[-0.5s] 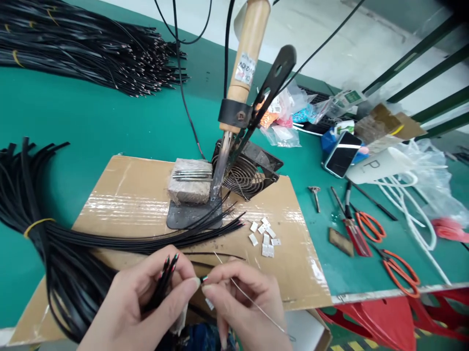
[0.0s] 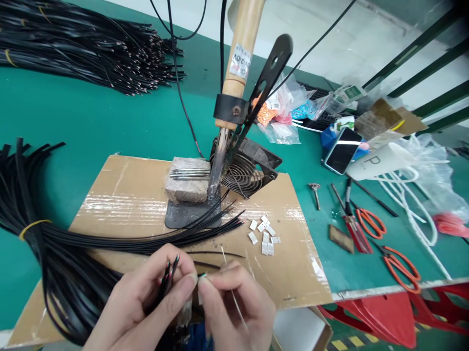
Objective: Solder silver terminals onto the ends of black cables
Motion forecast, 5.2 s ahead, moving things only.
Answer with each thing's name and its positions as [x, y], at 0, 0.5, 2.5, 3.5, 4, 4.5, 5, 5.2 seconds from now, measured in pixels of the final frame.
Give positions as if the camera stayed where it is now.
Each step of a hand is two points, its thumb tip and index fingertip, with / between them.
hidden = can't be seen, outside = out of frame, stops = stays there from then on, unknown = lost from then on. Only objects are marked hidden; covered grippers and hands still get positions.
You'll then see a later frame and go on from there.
bunch of black cables: [155, 277] [151, 273] hidden [169, 202] [171, 199] [170, 200] stops
solder wire: [237, 304] [269, 304] [244, 246] [251, 248] stops
silver terminal: [223, 284] [236, 268] hidden [212, 202] [215, 199] stops
right hand: [200, 277]/[203, 296] [239, 261]/[230, 255] [243, 244]/[226, 225] [223, 229]/[232, 238] [224, 225]/[233, 235] [222, 224]/[231, 236] [224, 225]/[230, 236] [225, 220]/[228, 235]

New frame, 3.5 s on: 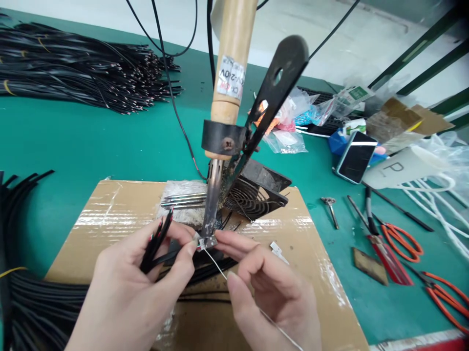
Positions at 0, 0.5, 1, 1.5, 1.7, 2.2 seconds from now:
right hand: [223, 278]/[235, 294] [224, 275]/[235, 294] [221, 274]/[232, 298] [224, 274]/[231, 295] [225, 268]/[228, 295] [225, 268]/[229, 291]

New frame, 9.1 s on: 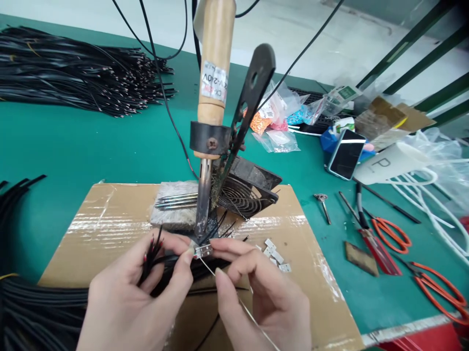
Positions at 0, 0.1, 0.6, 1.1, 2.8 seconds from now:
bunch of black cables: [149, 260] [149, 257] [149, 250] [146, 250] [148, 256]
solder wire: [245, 308] [244, 305] [247, 297] [246, 296] [244, 300]
silver terminal: [203, 251] [202, 247] [203, 238] [204, 236] [205, 242]
left hand: [191, 248]/[189, 254] [191, 246]/[191, 251] [190, 237]/[188, 242] [190, 238]/[189, 247] [191, 240]/[187, 248]
right hand: [220, 276]/[223, 292] [220, 274]/[223, 290] [219, 265]/[223, 281] [219, 263]/[225, 281] [218, 259]/[216, 277]

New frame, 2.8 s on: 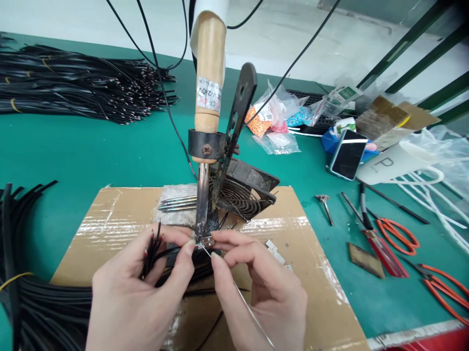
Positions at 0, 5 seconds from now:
solder wire: [242, 297] [273, 327]
right hand: [217, 259]/[216, 275] [212, 298]/[209, 304]

